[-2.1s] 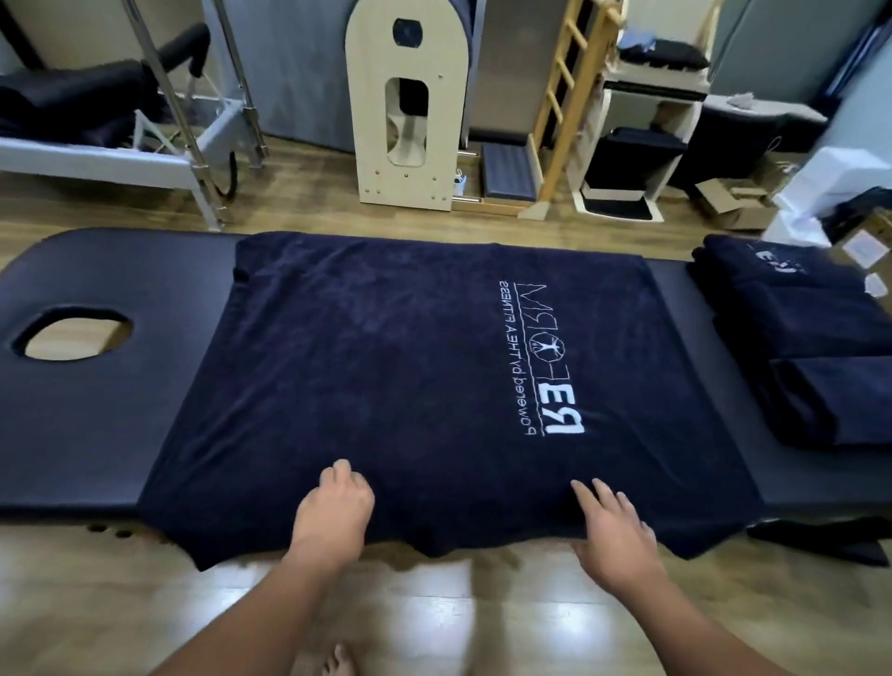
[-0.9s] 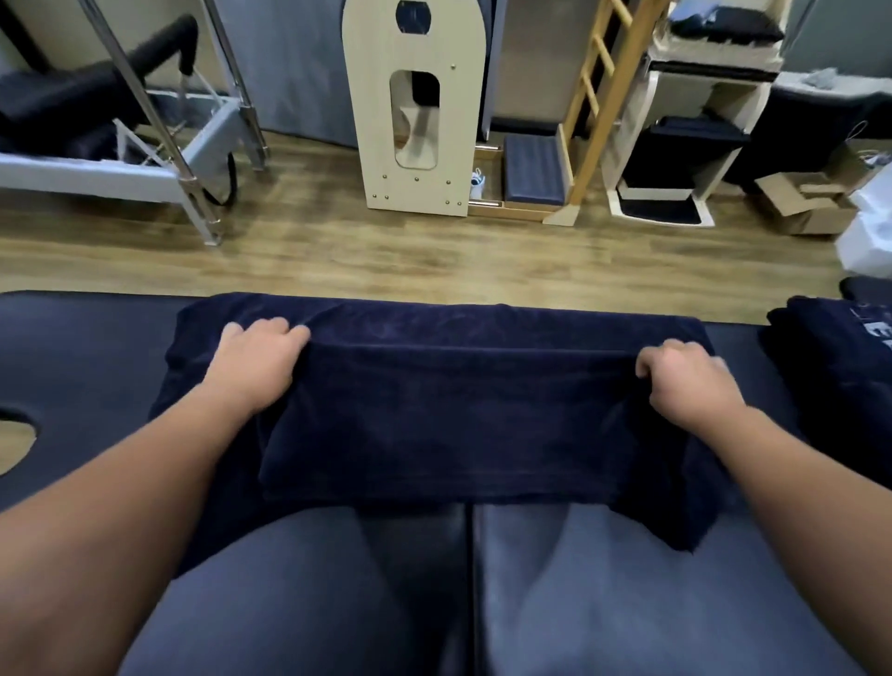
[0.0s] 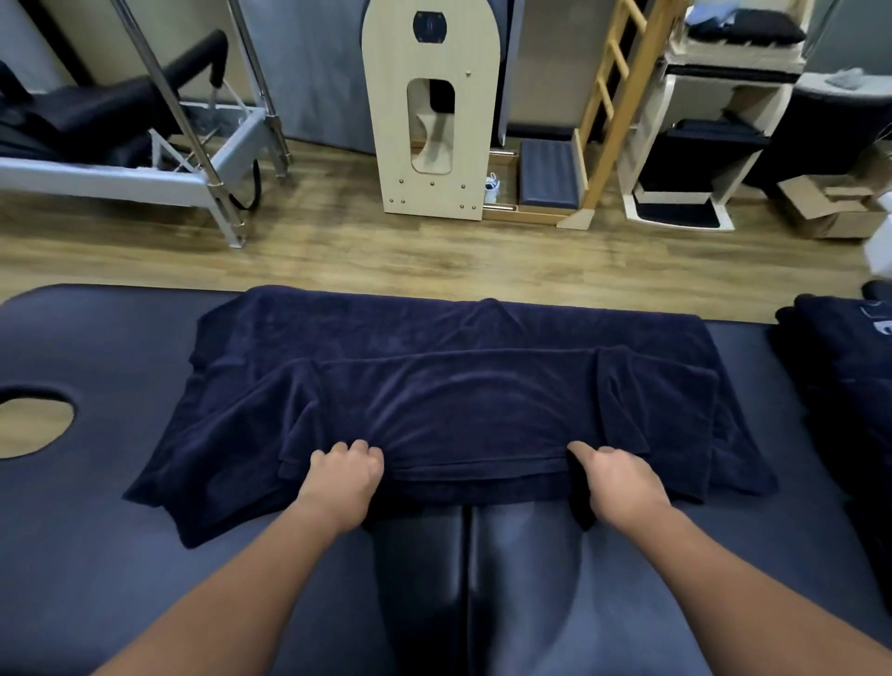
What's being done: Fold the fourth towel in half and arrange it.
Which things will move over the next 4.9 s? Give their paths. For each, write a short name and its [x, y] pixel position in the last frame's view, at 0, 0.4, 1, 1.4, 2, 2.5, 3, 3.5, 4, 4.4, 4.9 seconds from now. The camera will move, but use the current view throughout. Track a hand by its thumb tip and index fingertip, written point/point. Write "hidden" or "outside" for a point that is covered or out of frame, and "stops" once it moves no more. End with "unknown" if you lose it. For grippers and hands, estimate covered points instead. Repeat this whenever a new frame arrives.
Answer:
large navy towel with white logo: [460, 397] [472, 466] [480, 528] [482, 522] [488, 516] [482, 467] [473, 452] [517, 441] [530, 434] [539, 432] [551, 447]
left hand: [347, 481]/[364, 461] [342, 586]/[359, 554] outside/[360, 639] [327, 642]/[350, 601] [314, 504]/[329, 497] [398, 360]/[354, 312] [577, 470]/[559, 386] [584, 470]/[620, 375] [586, 470]/[625, 372] [643, 447]/[633, 369] [646, 443]/[635, 367]
right hand: [609, 483]/[577, 448] [642, 595]/[597, 542] [654, 675]/[611, 601] [687, 629]/[665, 586] [722, 537]/[703, 536] [642, 359]/[648, 340] [610, 436]/[616, 412] [694, 371]/[704, 374] [713, 365]/[726, 366] [730, 351]/[739, 356] [762, 397]/[776, 389]

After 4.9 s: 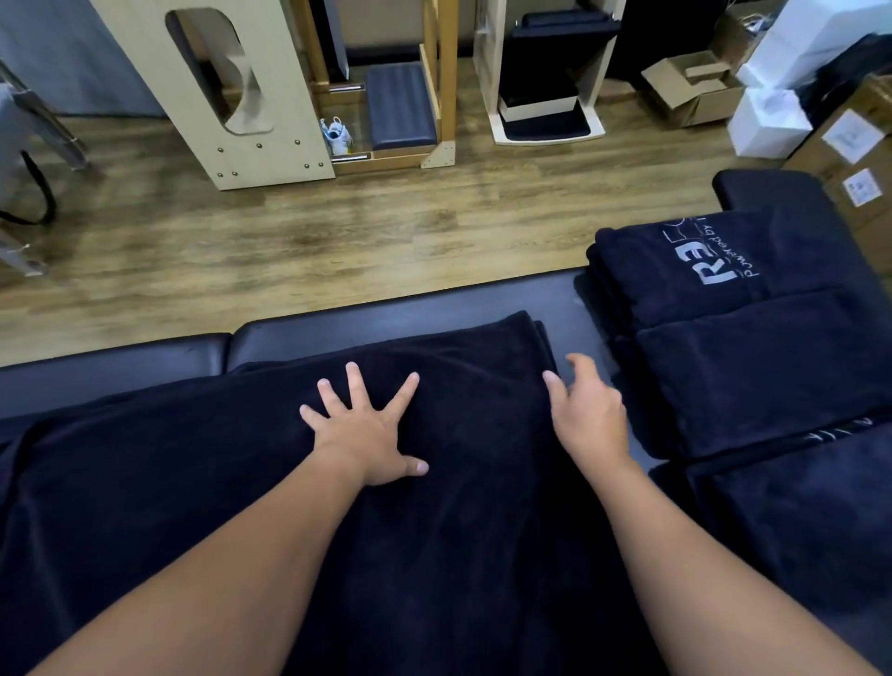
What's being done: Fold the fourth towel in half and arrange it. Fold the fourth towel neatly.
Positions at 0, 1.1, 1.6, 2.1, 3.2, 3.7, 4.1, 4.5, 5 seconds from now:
large navy towel with white logo: [307, 509] [370, 525] [254, 589] [177, 569] [30, 637] [24, 615] [86, 575] [121, 573] [155, 545]
left hand: [430, 465]/[410, 371] [479, 453]/[499, 390] [222, 618]/[192, 556] outside outside outside outside outside outside
right hand: [552, 375]/[572, 358] outside/[582, 622] [297, 674]/[282, 589] [16, 654]/outside outside outside outside outside outside

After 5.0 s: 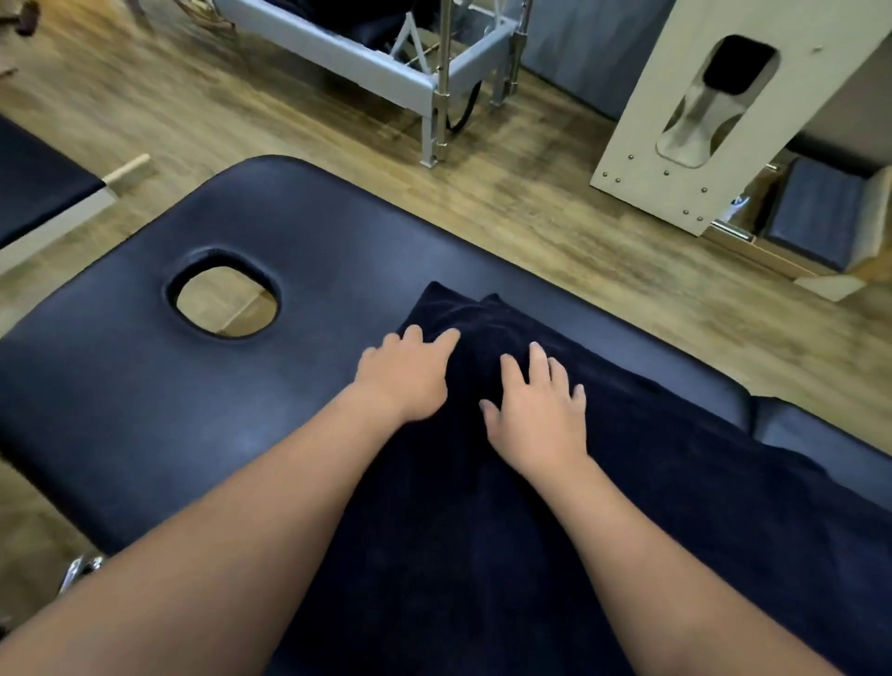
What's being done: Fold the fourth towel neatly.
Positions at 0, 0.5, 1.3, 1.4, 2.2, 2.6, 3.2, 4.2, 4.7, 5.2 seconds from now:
large navy towel with white logo: [557, 516] [581, 522] [601, 578] [601, 578] outside outside [734, 647] [522, 547] [511, 509] [511, 509]
left hand: [433, 370]/[451, 330] [428, 299]/[430, 265] [551, 476]/[552, 405] [678, 570]/[701, 502] outside outside outside [418, 298]/[442, 296] [461, 458]/[485, 399] [493, 442]/[522, 360]
right hand: [482, 402]/[509, 352] [487, 412]/[535, 355] [655, 633]/[711, 560] outside/[811, 643] outside outside outside [306, 593]/[372, 488] [352, 601]/[374, 544] [555, 569]/[609, 517]

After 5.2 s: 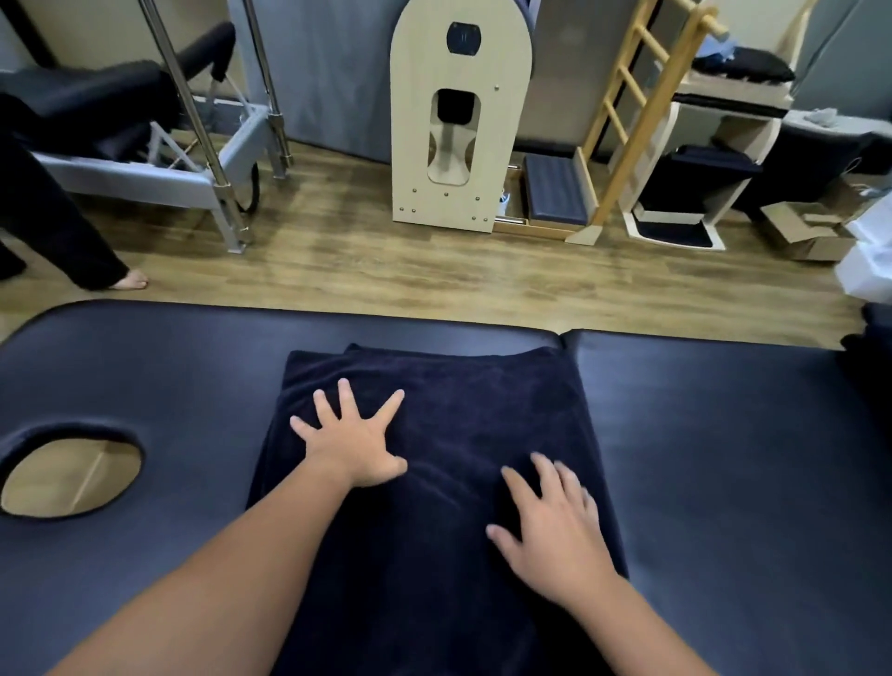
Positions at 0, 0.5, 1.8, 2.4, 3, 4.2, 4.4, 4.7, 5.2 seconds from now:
large navy towel with white logo: [439, 509] [439, 509] [439, 509] [428, 511] [429, 471] [440, 432] [439, 431] [439, 441] [471, 538]
left hand: [403, 461]/[396, 387] [411, 454]/[394, 355] outside outside/[296, 675] [268, 564]/[297, 522] [384, 390]/[339, 342] [374, 393]/[334, 343] [356, 412]/[330, 357] [383, 492]/[377, 422]
right hand: [486, 524]/[505, 466] [491, 420]/[524, 356] outside/[510, 675] outside [620, 604]/[608, 571] [518, 407]/[572, 367] [513, 408]/[570, 360] [520, 424]/[571, 377] [580, 579]/[643, 528]

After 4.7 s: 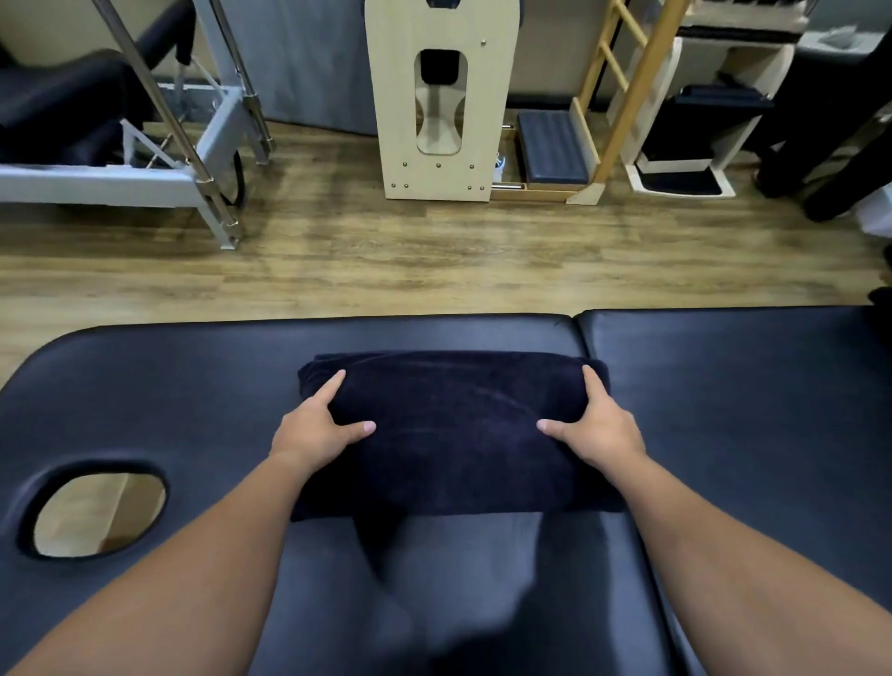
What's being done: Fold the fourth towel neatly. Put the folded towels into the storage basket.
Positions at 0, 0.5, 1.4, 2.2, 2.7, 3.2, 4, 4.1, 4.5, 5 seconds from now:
large navy towel with white logo: [457, 433] [502, 551] outside outside outside outside outside outside outside outside
left hand: [373, 424]/[340, 368] [410, 505]/[395, 432] outside/[824, 669] outside outside outside outside outside outside outside
right hand: [541, 421]/[590, 366] [615, 575]/[676, 519] outside outside outside outside outside outside outside outside

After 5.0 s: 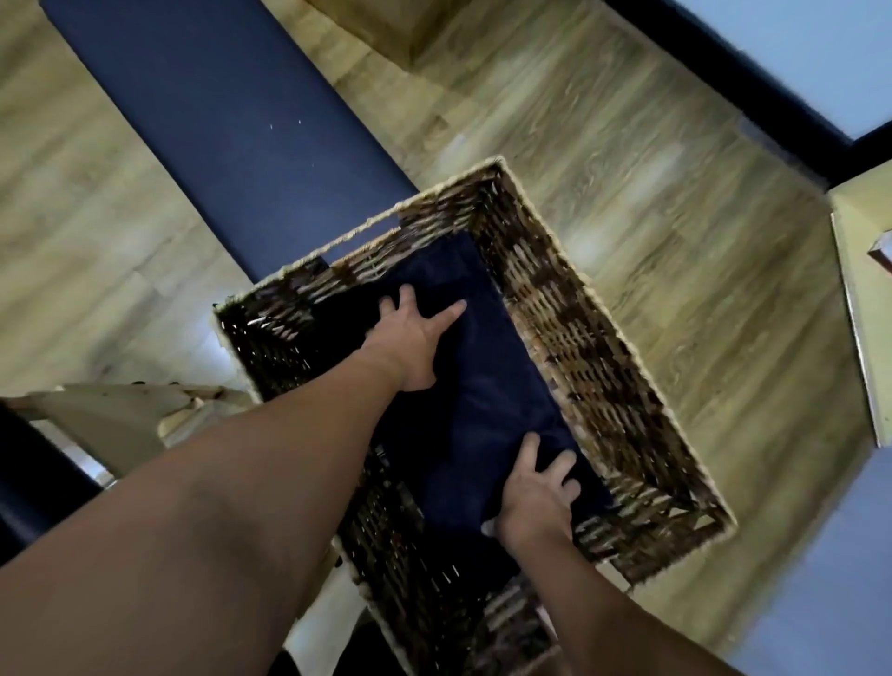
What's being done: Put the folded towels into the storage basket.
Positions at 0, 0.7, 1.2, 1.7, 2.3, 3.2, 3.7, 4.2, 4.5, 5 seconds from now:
large navy towel with white logo: [474, 397] [443, 435] stops
folded navy towel: outside outside outside outside outside [411, 311] [413, 329] stops
left hand: [427, 377]/[459, 302] [342, 547]/[345, 544] outside outside outside [330, 347]/[268, 287] [402, 364]/[328, 312] [366, 372]/[324, 353] [251, 464]/[248, 460] outside
right hand: [487, 523]/[533, 435] [468, 572]/[472, 511] outside outside [122, 668]/[97, 500] [489, 263]/[503, 180] [445, 342]/[455, 258] [441, 331]/[446, 266] [367, 387]/[377, 360] outside

